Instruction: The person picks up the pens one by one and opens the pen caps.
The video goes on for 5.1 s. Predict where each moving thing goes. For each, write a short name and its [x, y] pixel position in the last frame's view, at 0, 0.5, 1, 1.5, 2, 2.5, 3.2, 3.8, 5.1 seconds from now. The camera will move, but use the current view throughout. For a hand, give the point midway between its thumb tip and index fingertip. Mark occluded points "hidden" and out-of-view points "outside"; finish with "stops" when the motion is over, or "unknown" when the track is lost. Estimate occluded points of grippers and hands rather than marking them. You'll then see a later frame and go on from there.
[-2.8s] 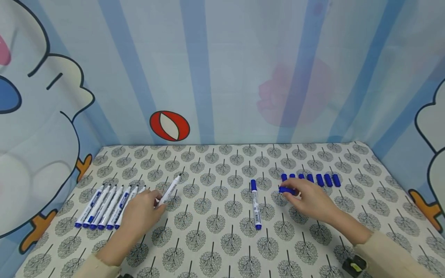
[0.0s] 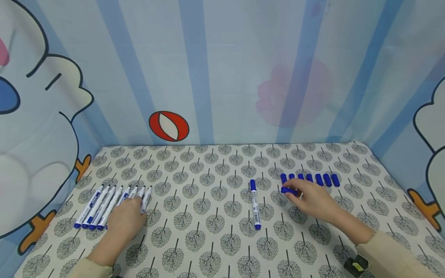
blue pen cap: [289, 191] [289, 190] [292, 188] [296, 182] [305, 174] [318, 167] [333, 165] [342, 170] [343, 177]
left hand: [147, 206] [148, 206] [157, 198] [173, 195] [191, 197] [210, 195] [230, 192] [242, 195] [253, 203]
right hand: [279, 188] [279, 188] [281, 186] [285, 180] [295, 171] [307, 165] [322, 164] [332, 169] [336, 174]

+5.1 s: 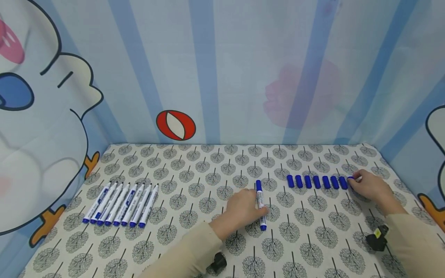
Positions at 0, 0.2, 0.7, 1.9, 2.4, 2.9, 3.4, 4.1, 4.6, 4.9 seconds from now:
white marker pen: [261, 208] [261, 208] [261, 208] [252, 201] [245, 197] [240, 196] [237, 196] [234, 196] [236, 193] [237, 193]
blue pen cap: [259, 185] [259, 185] [259, 186] [262, 186] [260, 185] [257, 186] [256, 189] [253, 193] [257, 192] [259, 193]
left hand: [259, 204] [260, 205] [260, 205] [247, 202] [241, 197] [236, 195] [233, 194] [229, 192] [230, 190] [233, 190]
right hand: [343, 177] [343, 176] [348, 172] [340, 168] [328, 167] [309, 169] [291, 177] [271, 184] [260, 186] [255, 188]

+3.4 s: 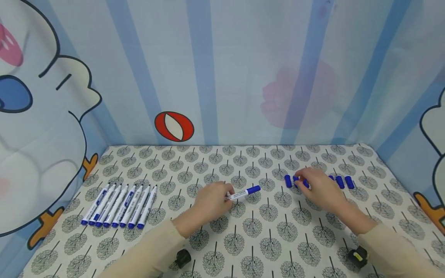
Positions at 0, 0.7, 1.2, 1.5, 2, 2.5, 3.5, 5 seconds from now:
white marker pen: [235, 196] [232, 196] [234, 194] [235, 194] [238, 192] [238, 191] [221, 189] [193, 186]
blue pen cap: [254, 189] [251, 193] [254, 192] [257, 193] [259, 192] [259, 190] [273, 186] [287, 182]
left hand: [231, 194] [227, 192] [229, 191] [231, 190] [234, 189] [233, 189] [216, 187] [192, 189]
right hand: [289, 177] [268, 184] [258, 186] [253, 188] [251, 189] [251, 188] [264, 184] [279, 179]

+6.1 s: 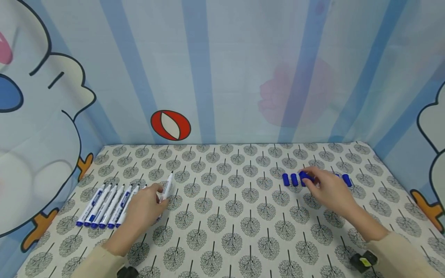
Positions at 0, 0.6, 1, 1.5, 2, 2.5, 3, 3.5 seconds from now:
white marker pen: [166, 191] [159, 198] [157, 200] [156, 201] [156, 201] [156, 201] [155, 205] [155, 205]
blue pen cap: [306, 175] [310, 174] [312, 174] [317, 172] [329, 168] [341, 166] [353, 166] [358, 173]
left hand: [169, 192] [161, 199] [161, 204] [160, 204] [160, 203] [160, 203] [165, 196] [172, 191]
right hand: [296, 173] [300, 172] [301, 172] [306, 170] [319, 166] [330, 164] [340, 165] [347, 172]

